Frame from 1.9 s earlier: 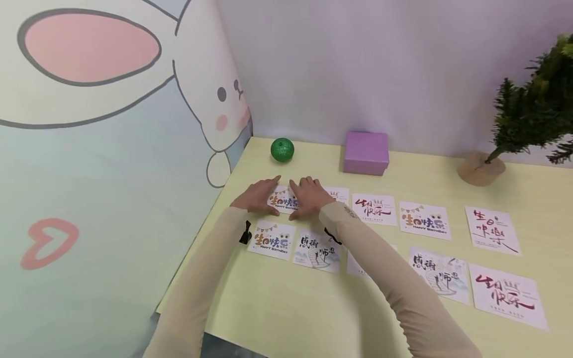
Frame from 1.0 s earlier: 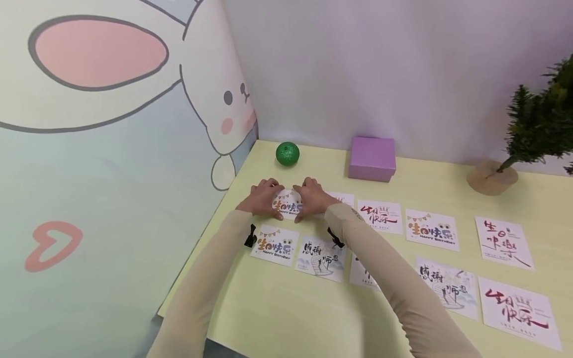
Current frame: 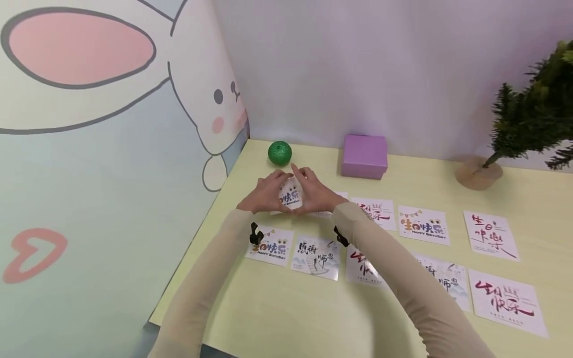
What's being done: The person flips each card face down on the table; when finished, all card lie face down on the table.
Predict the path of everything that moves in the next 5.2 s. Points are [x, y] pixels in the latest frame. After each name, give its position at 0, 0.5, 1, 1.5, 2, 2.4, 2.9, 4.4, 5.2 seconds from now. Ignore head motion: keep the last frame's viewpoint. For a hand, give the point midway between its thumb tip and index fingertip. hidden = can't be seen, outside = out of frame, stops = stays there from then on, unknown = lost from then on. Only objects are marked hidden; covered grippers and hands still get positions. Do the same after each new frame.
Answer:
birthday card with colorful lettering: [289, 194] [283, 188] [276, 202] [281, 200] stops
white card with red calligraphy: [338, 200] [338, 200] [338, 200] [338, 200] [338, 200] [338, 200] [337, 202] [329, 196] [325, 204]
left hand: [293, 193] [282, 185] [272, 207] [302, 201] [327, 205] [326, 204] [327, 203] [321, 197] [314, 210]
right hand: [292, 188] [287, 201] [286, 209] [313, 203] [339, 202] [337, 203] [338, 205] [334, 206] [333, 214]

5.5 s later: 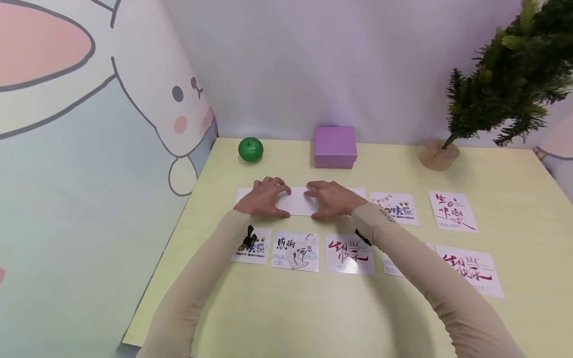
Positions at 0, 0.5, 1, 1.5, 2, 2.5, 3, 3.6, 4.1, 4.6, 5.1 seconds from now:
white card with red calligraphy: [355, 197] [355, 197] [355, 197] [359, 199] [369, 192] [369, 187] [369, 187] [367, 186] [355, 199] [351, 202] [356, 202]
left hand: [290, 205] [325, 200] [345, 202] [346, 200] [354, 194] [357, 189] [369, 187] [356, 187] [343, 203] [340, 208] [379, 207]
right hand: [310, 206] [350, 200] [356, 201] [357, 202] [364, 194] [363, 188] [377, 180] [360, 194] [355, 206] [352, 210] [388, 207]

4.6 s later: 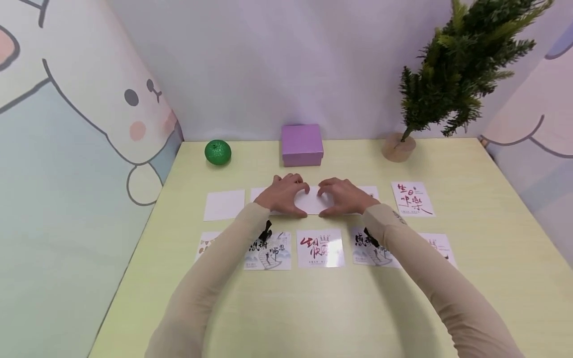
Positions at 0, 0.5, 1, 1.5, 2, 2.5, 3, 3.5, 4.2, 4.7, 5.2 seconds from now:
birthday card with colorful lettering: [362, 198] [362, 198] [362, 198] [369, 200] [379, 195] [372, 186] [366, 191] [364, 203] [361, 198] stops
left hand: [308, 206] [345, 202] [361, 206] [364, 203] [377, 193] [376, 184] [362, 194] [355, 208] [395, 201] [413, 202] [416, 203]
right hand: [320, 207] [353, 201] [366, 200] [371, 196] [382, 186] [379, 196] [376, 201] [373, 210] [415, 202] stops

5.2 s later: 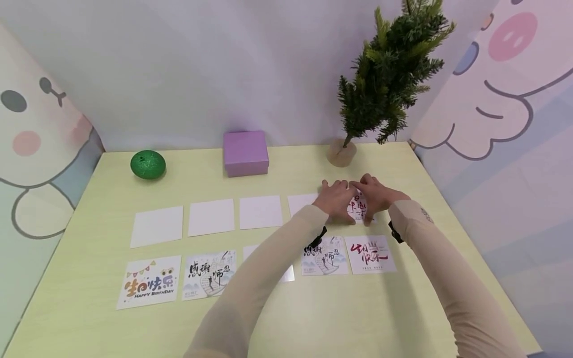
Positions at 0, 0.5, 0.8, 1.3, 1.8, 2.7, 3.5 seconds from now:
left hand: [358, 206] [359, 207] [360, 206] [366, 207] [362, 199] [338, 202] [268, 204]
right hand: [358, 204] [361, 204] [363, 199] [367, 198] [359, 209] [362, 210] [319, 202]

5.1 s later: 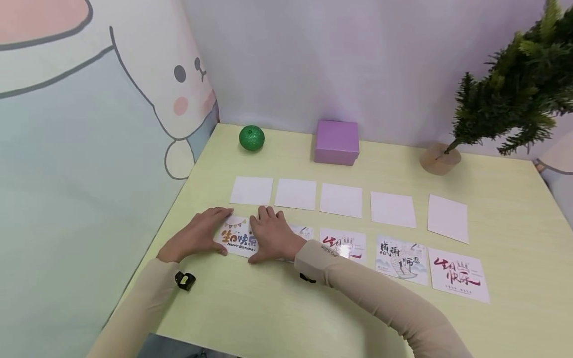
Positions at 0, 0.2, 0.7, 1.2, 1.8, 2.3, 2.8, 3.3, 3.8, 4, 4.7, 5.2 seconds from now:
birthday card with colorful lettering: [237, 237] [239, 235] [239, 228] [246, 224] [238, 232] [248, 233] stops
card with black calligraphy: [296, 238] [296, 238] [296, 238] [296, 238] [296, 238] [296, 238] [296, 238] [296, 238] [296, 238] [295, 244] [308, 241] [304, 227]
left hand: [227, 234] [237, 235] [248, 230] [235, 228] [233, 239] [244, 238] [285, 240] [284, 242] [279, 242] [279, 242] [298, 238] [295, 228]
right hand: [248, 243] [247, 236] [252, 223] [250, 236] [243, 242] [256, 243] [296, 249] [295, 251] [295, 250] [295, 249] [295, 234] [304, 230]

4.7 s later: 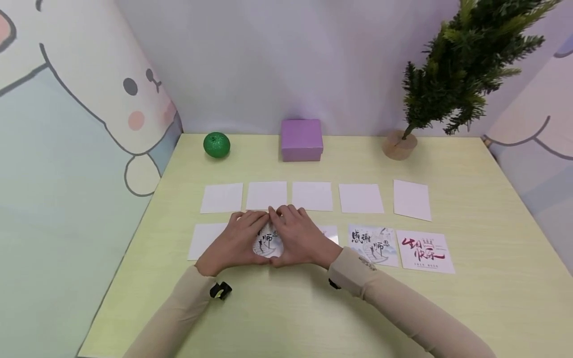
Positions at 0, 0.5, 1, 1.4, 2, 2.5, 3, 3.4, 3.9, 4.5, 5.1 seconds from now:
card with black calligraphy: [268, 240] [261, 226] [255, 230] [257, 237] stops
white card with red calligraphy: [322, 240] [322, 240] [322, 240] [322, 240] [322, 240] [322, 240] [322, 240] [318, 245] [320, 239] [318, 222] [317, 231]
left hand: [272, 240] [266, 230] [253, 238] [254, 250] [281, 245] [311, 248] [310, 247] [311, 247] [317, 243] [329, 230] [313, 236]
right hand: [267, 236] [276, 231] [267, 245] [270, 252] [288, 246] [323, 245] [322, 249] [322, 250] [324, 242] [335, 225] [323, 242]

